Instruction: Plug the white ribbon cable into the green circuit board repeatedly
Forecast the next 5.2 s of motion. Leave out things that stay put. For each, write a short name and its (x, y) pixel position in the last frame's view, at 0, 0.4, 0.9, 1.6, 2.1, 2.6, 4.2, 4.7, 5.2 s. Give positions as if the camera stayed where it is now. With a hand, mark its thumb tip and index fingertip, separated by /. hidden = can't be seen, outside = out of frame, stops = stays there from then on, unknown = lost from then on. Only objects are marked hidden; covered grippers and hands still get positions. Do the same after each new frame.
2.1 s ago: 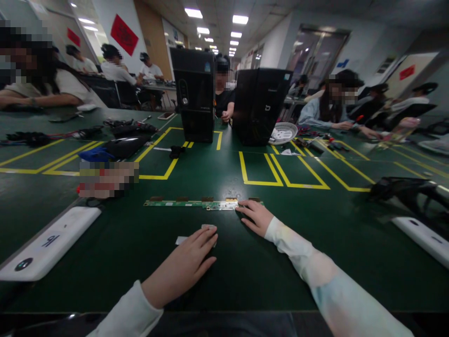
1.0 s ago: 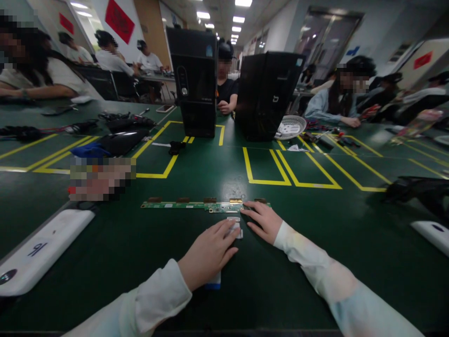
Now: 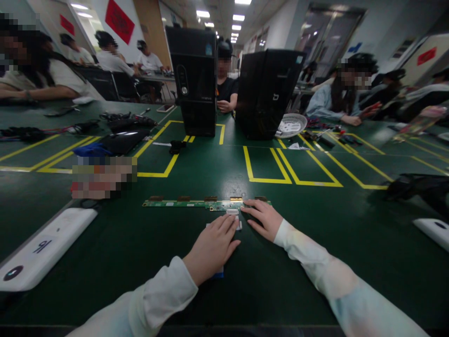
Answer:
white ribbon cable: (217, 240) (216, 240) (215, 239) (214, 239) (215, 238) (252, 255) (342, 200) (341, 203) (341, 204)
long green circuit board: (207, 203) (207, 203) (207, 203) (208, 203) (207, 204) (241, 217) (358, 192) stops
left hand: (240, 242)/(240, 221) (239, 241)/(240, 221) (237, 240)/(240, 221) (165, 250)/(168, 230) (157, 240)/(156, 223) stops
right hand: (249, 220)/(240, 210) (249, 222)/(241, 210) (250, 222)/(241, 210) (249, 221)/(241, 210) (236, 232)/(229, 216) (278, 257)/(266, 234) (356, 212)/(366, 210) stops

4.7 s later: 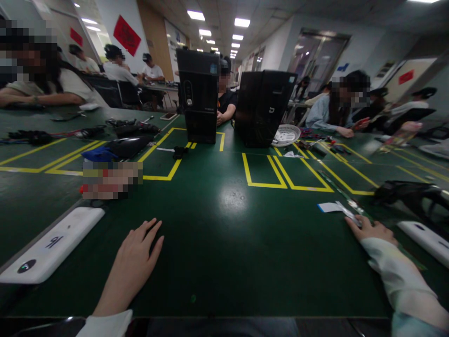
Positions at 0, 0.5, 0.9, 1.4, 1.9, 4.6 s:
white ribbon cable: (333, 207) (333, 208) (289, 203) (200, 235) (188, 255) (189, 256)
long green circuit board: (347, 199) (347, 199) (347, 199) (347, 199) (347, 199) (330, 224)
right hand: (345, 215)/(355, 218) (346, 217)/(355, 217) (305, 211)/(303, 205) (220, 237)/(217, 219) (211, 256)/(203, 231) (384, 253)/(379, 243)

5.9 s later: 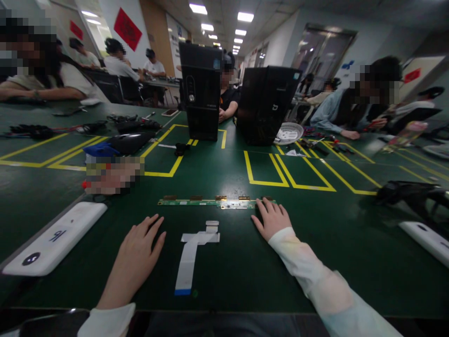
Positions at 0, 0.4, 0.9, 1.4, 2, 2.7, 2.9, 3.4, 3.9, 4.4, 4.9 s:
white ribbon cable: (190, 252) (190, 252) (190, 252) (190, 252) (191, 252) (217, 239) stops
left hand: (164, 235)/(162, 219) (164, 234)/(161, 218) (164, 235)/(161, 218) (164, 234)/(162, 218) (207, 249)/(219, 232) (239, 247)/(240, 223) (239, 247)/(239, 222) (240, 244)/(239, 222) (239, 243)/(239, 222) (216, 229)/(218, 211) (159, 243)/(161, 226)
right hand: (253, 215)/(257, 201) (261, 218)/(253, 206) (252, 217)/(245, 208) (249, 219)/(241, 211) (248, 220)/(241, 211) stops

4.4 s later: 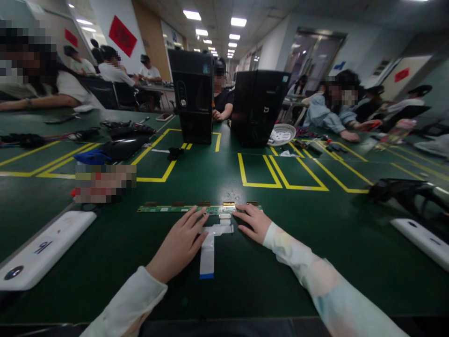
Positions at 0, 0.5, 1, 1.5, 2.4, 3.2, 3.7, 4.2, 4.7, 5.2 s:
white ribbon cable: (209, 243) (209, 243) (210, 243) (229, 247) (323, 252) (330, 208) (329, 204) (323, 206) (258, 195) (189, 244)
long green circuit board: (200, 209) (200, 209) (197, 209) (218, 214) (337, 238) (348, 205) (340, 193) (340, 197) stops
left hand: (207, 233)/(210, 215) (149, 250)/(153, 233) (155, 244)/(155, 227) stops
right hand: (240, 226)/(233, 213) (240, 226)/(232, 212) (230, 241)/(222, 223) (251, 248)/(242, 230) (356, 288)/(341, 267) (348, 222)/(356, 222) (348, 216)/(352, 217) (340, 215)/(339, 214) (271, 203)/(270, 196) (209, 243)/(204, 225)

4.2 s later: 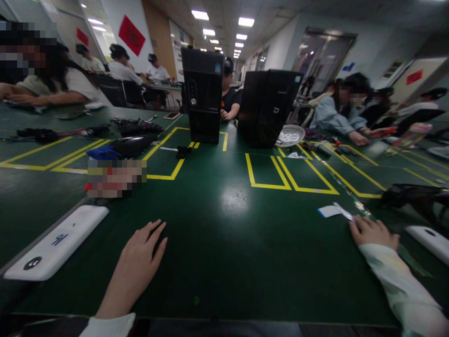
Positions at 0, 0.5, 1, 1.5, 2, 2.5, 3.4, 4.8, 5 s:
white ribbon cable: (333, 210) (266, 197) (198, 243) (188, 262) stops
long green circuit board: (354, 200) (354, 200) (354, 200) (354, 200) (354, 200) (355, 201) (347, 232) (214, 210) (212, 210)
right hand: (351, 220)/(350, 218) (279, 205)/(278, 197) (219, 243)/(213, 224) (211, 265)/(204, 239) (269, 201)/(270, 188) (352, 206)/(360, 209) (358, 252)/(352, 238) (216, 232)/(217, 214) (213, 233)/(215, 214)

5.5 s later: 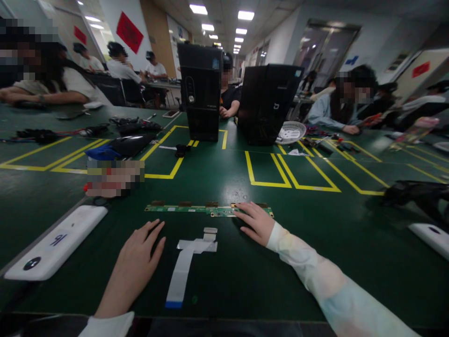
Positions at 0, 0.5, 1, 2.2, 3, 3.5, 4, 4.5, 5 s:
white ribbon cable: (185, 259) (185, 259) (200, 257) (215, 250) stops
left hand: (165, 240)/(163, 223) (180, 249)/(186, 229) (219, 262)/(226, 240) (237, 252)/(237, 231) (236, 251)/(236, 230) (235, 246)/(238, 229) (236, 244)/(238, 228) (206, 242)/(211, 223) (164, 242)/(166, 226)
right hand: (241, 227)/(233, 214) (246, 229)/(240, 214) (246, 229)/(240, 215) (247, 234)/(240, 218) (249, 235)/(241, 218) (250, 236)/(241, 218) (250, 236)/(241, 218) (250, 235)/(241, 217) (247, 233)/(239, 219)

